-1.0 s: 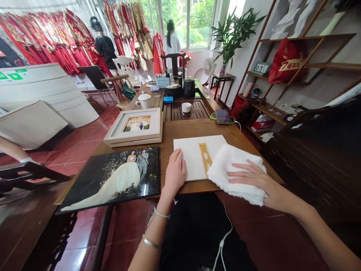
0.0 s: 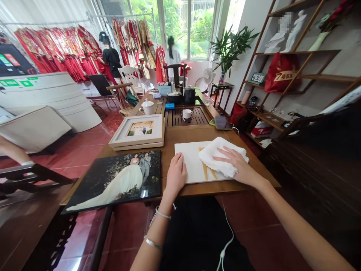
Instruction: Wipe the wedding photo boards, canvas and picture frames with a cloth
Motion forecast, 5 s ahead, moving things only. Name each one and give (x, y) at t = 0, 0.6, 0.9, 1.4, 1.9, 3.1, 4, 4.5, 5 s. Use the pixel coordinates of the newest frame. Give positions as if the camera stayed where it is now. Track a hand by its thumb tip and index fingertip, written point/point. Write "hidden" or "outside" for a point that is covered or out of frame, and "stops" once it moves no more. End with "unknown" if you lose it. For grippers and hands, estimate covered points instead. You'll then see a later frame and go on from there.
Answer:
white cloth: (223, 156) (224, 158) (215, 141) (219, 162) (222, 157) (217, 171) (208, 157) (213, 156) (199, 146)
right hand: (224, 168)/(213, 160) (226, 169)/(216, 164) (217, 149)/(208, 140) (219, 176)/(208, 166) (223, 169)/(212, 162) (222, 187)/(210, 181) (216, 172)/(201, 165) (218, 170)/(203, 160) (201, 159)/(182, 152)

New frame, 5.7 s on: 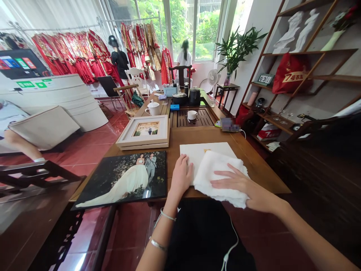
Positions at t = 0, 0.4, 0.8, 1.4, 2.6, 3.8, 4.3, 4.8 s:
white cloth: (222, 177) (229, 155) (224, 145) hidden (238, 177) (233, 172) (220, 145) (214, 151)
right hand: (234, 195)/(211, 186) (232, 168)/(219, 158) (226, 158)/(213, 149) unknown

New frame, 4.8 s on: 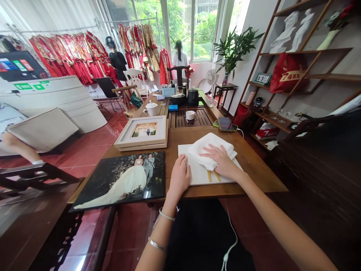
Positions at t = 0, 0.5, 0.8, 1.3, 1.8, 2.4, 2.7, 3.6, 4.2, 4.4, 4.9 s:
white cloth: (213, 151) (219, 172) (213, 150) (213, 157) (215, 156) (206, 157) (216, 173) (223, 143) (237, 168) (228, 153) (223, 146)
right hand: (217, 166)/(200, 156) (228, 188)/(208, 181) (216, 163)/(202, 155) (222, 174)/(202, 165) (220, 170)/(205, 163) (215, 173)/(194, 165) (224, 189)/(206, 184) (225, 155)/(212, 145) (242, 186)/(223, 173) (230, 167)/(216, 157) (224, 159)/(212, 149)

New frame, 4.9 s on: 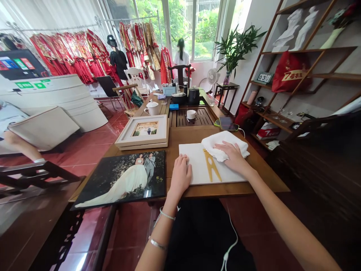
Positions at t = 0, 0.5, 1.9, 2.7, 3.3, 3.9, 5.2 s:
white cloth: (225, 145) (238, 168) (239, 170) (210, 147) (218, 164) (211, 147) (199, 147)
left hand: (189, 165)/(191, 160) (190, 165)/(191, 160) (189, 165)/(191, 160) (189, 165)/(190, 160) (190, 165)/(191, 160) (190, 165)/(191, 160) (187, 161)/(184, 153)
right hand: (225, 159)/(213, 149) (245, 189)/(223, 172) (246, 191)/(222, 173) (212, 162)/(198, 152) (227, 181)/(206, 171) (213, 161)/(198, 151) (203, 160)/(187, 153)

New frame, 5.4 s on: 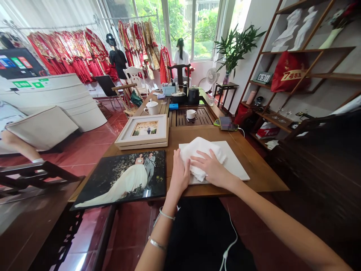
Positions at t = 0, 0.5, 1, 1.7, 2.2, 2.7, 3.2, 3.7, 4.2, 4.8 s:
white cloth: (202, 157) (220, 173) (223, 140) (243, 176) (229, 148) (228, 151) (237, 168) (220, 142) (229, 162) (222, 152)
left hand: (187, 160)/(182, 150) (189, 164)/(189, 156) stops
right hand: (210, 173)/(189, 165) (236, 188)/(214, 183) (227, 153)/(214, 143) (253, 200)/(229, 182) (232, 161)/(218, 151) (232, 167)/(217, 155) (245, 188)/(223, 173) (222, 154)/(209, 144) (236, 182)/(214, 167) (226, 168)/(211, 156)

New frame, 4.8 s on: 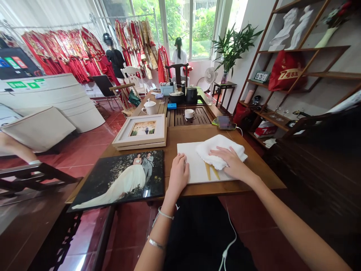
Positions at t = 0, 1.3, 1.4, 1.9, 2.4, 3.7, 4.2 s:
white cloth: (221, 151) (216, 156) (213, 150) (196, 147) (212, 176) (237, 168) (233, 158)
left hand: (187, 164)/(188, 157) (187, 164)/(188, 157) (187, 164)/(188, 157) (186, 160)/(182, 149) (186, 160)/(190, 157) stops
right hand: (224, 167)/(209, 155) (222, 173)/(205, 160) (216, 165)/(201, 154) (202, 161)/(185, 154) (228, 194)/(203, 188) (245, 189)/(224, 172) (240, 176)/(222, 163)

